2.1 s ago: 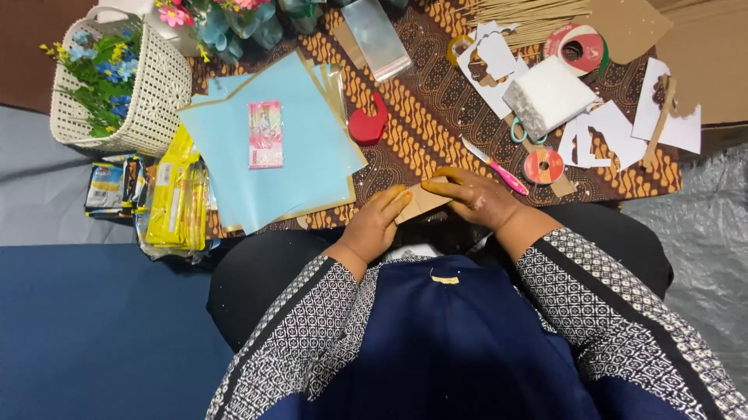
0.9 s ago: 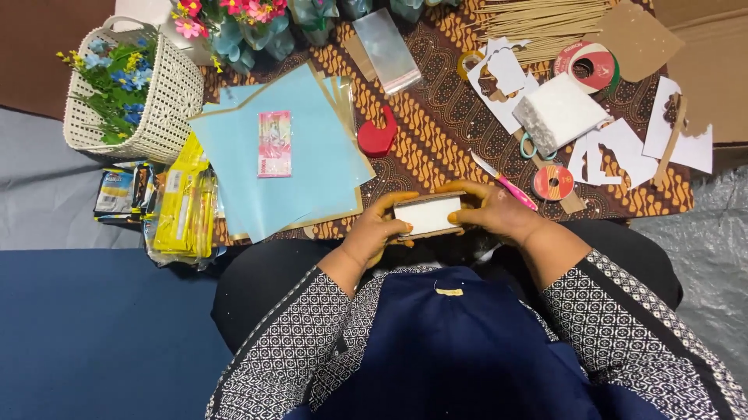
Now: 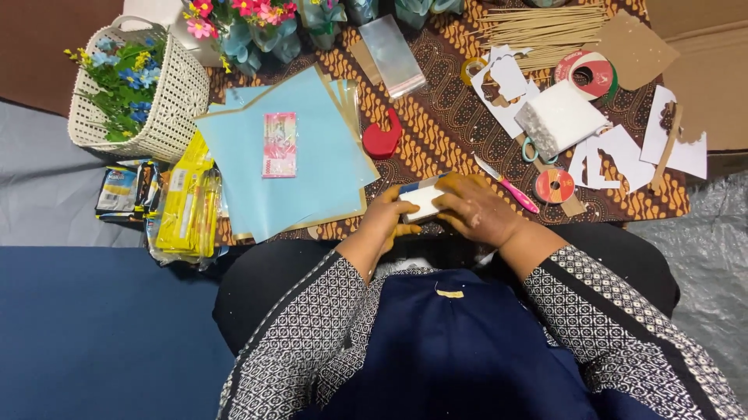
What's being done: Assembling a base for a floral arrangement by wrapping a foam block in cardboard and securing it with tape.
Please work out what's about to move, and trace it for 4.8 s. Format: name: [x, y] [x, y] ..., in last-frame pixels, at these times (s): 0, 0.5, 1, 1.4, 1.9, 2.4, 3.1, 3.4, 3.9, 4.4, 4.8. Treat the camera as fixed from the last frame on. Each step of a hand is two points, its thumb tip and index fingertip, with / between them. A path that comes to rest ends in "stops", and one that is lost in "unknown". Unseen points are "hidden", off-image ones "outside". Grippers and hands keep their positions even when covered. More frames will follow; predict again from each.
small white foam block: [421, 203] [421, 198] [433, 199] [438, 201] [437, 205] [437, 198] [425, 201] [424, 202] hidden hidden hidden
left hand: [417, 205]/[410, 188] [418, 213]/[418, 189] [412, 212]/[416, 209] [411, 211]/[424, 200] [403, 218]/[434, 191] [409, 206]/[428, 185] [406, 212]/[420, 185] [415, 216]/[419, 188] [413, 193]/[412, 183] [416, 207]/[431, 184] [420, 208]/[431, 183]
right hand: [442, 217]/[440, 204] [440, 213]/[436, 206] [452, 207]/[449, 175] [457, 175]/[459, 151] [436, 178]/[431, 171] [440, 171]/[434, 168] [437, 216]/[440, 204] [438, 216]/[439, 201] [441, 198]/[439, 188] [442, 192]/[439, 189] [437, 192]/[433, 166]

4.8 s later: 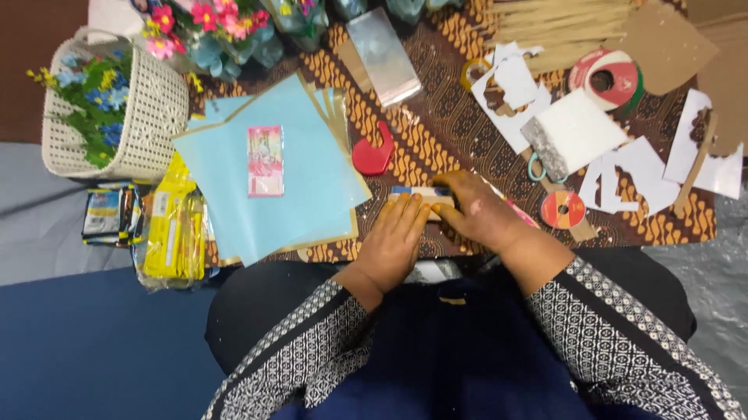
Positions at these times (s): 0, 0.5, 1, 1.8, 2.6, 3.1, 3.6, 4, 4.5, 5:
folded cardboard wrapper: [425, 201] [422, 200] [418, 215] [419, 210] [418, 210] [415, 206] [415, 205] [417, 207] [420, 210] [421, 211]
pink-handled knife: [512, 205] [512, 205] [512, 205] [495, 202] [451, 208] [432, 202] [435, 201] [440, 210] [460, 227] hidden
left hand: [418, 229]/[429, 204] [412, 226]/[426, 204] [417, 235]/[423, 221] stops
right hand: [438, 210]/[433, 179] [435, 206]/[434, 183] [423, 237]/[431, 204] [503, 213]/[509, 214] [447, 232]/[450, 228] [437, 224]/[430, 220] [434, 223]/[427, 217] [441, 230]/[437, 232] [460, 248]/[461, 254] [479, 273]/[469, 258]

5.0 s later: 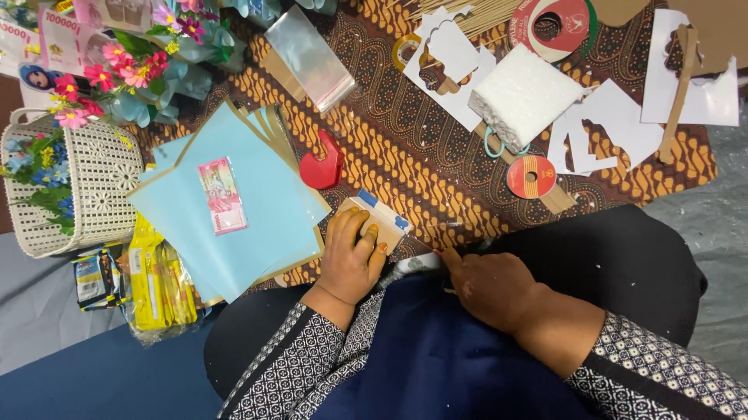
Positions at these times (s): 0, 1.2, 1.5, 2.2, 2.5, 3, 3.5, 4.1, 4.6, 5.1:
small white foam block: hidden hidden hidden [347, 249] [353, 293] [340, 323] [355, 311] [402, 400] [403, 419] [412, 363]
folded cardboard wrapper: [378, 223] [374, 219] [378, 216] [343, 274] [357, 321] [346, 345] [338, 327] [374, 408] [371, 416] [393, 340]
left hand: [388, 242]/[377, 229] [379, 235]/[382, 232] [354, 242]/[344, 226] [349, 264]/[341, 250] [373, 324]/[343, 284] [383, 338]/[341, 297] [346, 329]/[347, 285] [382, 380]/[426, 388] [392, 390]/[442, 385] [374, 375]/[396, 317]
right hand: [462, 269]/[452, 254] [382, 263]/[392, 231] [392, 246]/[394, 227] [357, 323]/[351, 284] [376, 289]/[372, 263] [377, 348]/[352, 302] [376, 327]/[358, 287] [426, 419]/[383, 382] outside/[393, 413] [437, 369]/[421, 328]

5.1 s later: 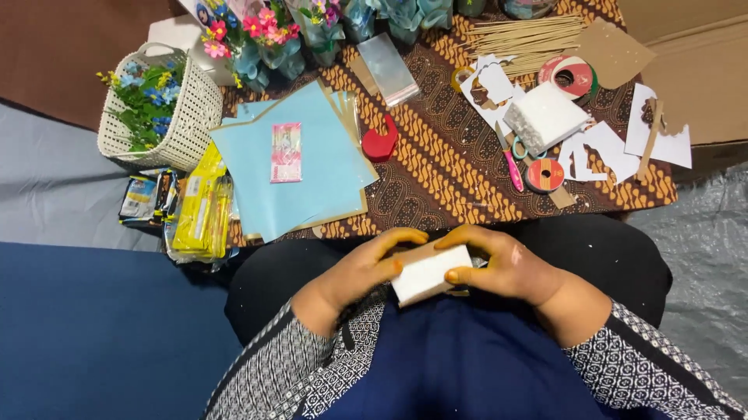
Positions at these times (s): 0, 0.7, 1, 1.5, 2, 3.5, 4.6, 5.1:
small white foam block: [431, 274] [420, 256] [422, 253] [421, 256] [422, 259] [401, 207] [349, 204] [352, 198]
folded cardboard wrapper: [420, 253] [422, 276] [425, 272] [421, 272] [422, 276] [407, 220] [360, 217] [360, 210]
square brown cardboard sheet: [615, 52] [615, 52] [615, 52] [615, 52] [615, 52] [650, 41] [443, 137] [443, 137]
left hand: [406, 263]/[423, 241] [414, 269]/[413, 244] [415, 268]/[413, 240] [420, 278]/[414, 245] [421, 283]/[412, 242] [394, 225]/[394, 199] [344, 230]/[338, 195] [339, 220]/[346, 192]
right hand: [450, 284]/[442, 252] [435, 284]/[431, 240] [435, 286]/[431, 242] [434, 276]/[432, 236] [435, 286]/[430, 249] [681, 55]/[699, 53] [402, 87]/[420, 60] [408, 102]/[409, 73]

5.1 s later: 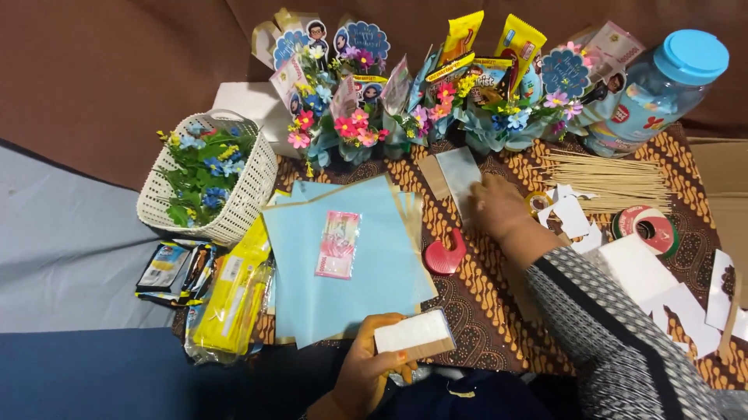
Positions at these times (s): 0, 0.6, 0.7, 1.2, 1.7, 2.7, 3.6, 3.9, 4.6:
small white foam block: [411, 331] [412, 329] [413, 330] [433, 377] [438, 384] [449, 398] [439, 418] outside hidden
folded cardboard wrapper: [421, 349] [422, 347] [424, 348] [450, 389] [445, 414] [454, 377] outside outside [448, 386]
cardboard strip with blue-green printed side: [432, 177] [442, 168] [450, 177] [438, 364] [429, 389] [451, 405] [448, 406] [445, 408] [444, 417]
left hand: [397, 359]/[403, 319] [401, 357]/[405, 318] [402, 357]/[405, 320] [433, 389]/[428, 352] [437, 410]/[430, 369] outside/[438, 386] outside/[437, 380] outside/[431, 378] outside/[433, 387]
right hand: [469, 219]/[473, 188] [461, 175]/[461, 177] [472, 181]/[468, 178] [465, 352]/[453, 341] [453, 388]/[444, 361] [487, 399]/[478, 389] [478, 392]/[463, 376] [477, 393]/[460, 377] [475, 399]/[462, 386]

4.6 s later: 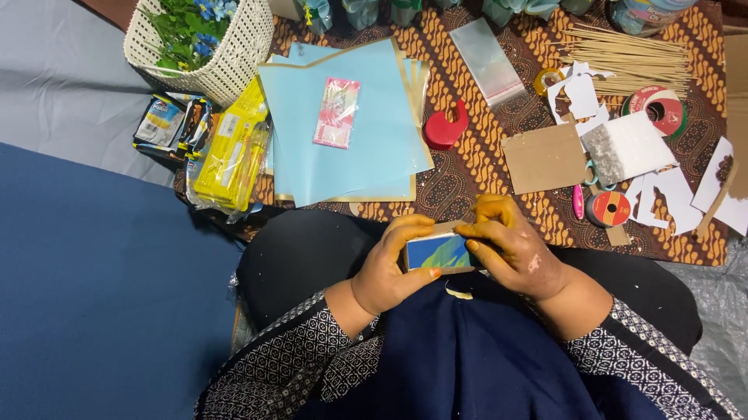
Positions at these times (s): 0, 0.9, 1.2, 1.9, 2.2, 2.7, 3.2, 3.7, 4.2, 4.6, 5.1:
folded cardboard wrapper: [444, 230] [443, 228] [441, 229] [436, 235] [443, 265] [435, 264] [446, 263] [442, 264] [447, 227] [443, 247] [457, 275]
cardboard strip with blue-green printed side: [438, 253] [438, 254] [444, 252] [437, 259] [438, 242] [437, 241] [437, 245] [435, 241] [441, 248] [446, 271] [465, 292]
left hand: [443, 271]/[431, 230] [440, 269]/[431, 231] [436, 265]/[430, 232] [437, 267]/[432, 240] [425, 249]/[422, 222] [418, 237]/[425, 223] [448, 266]/[433, 228] [427, 251]/[416, 230] [435, 257]/[425, 235] [437, 279]/[432, 266] [435, 300]/[447, 302]
right hand: [469, 242]/[459, 230] [471, 244]/[458, 229] [466, 241]/[468, 205] [467, 251]/[448, 240] [458, 285]/[439, 227] [447, 263]/[443, 234] [459, 247]/[449, 234] [453, 266]/[455, 212] [469, 257]/[472, 195] [471, 265]/[454, 216] [494, 287]/[455, 244]

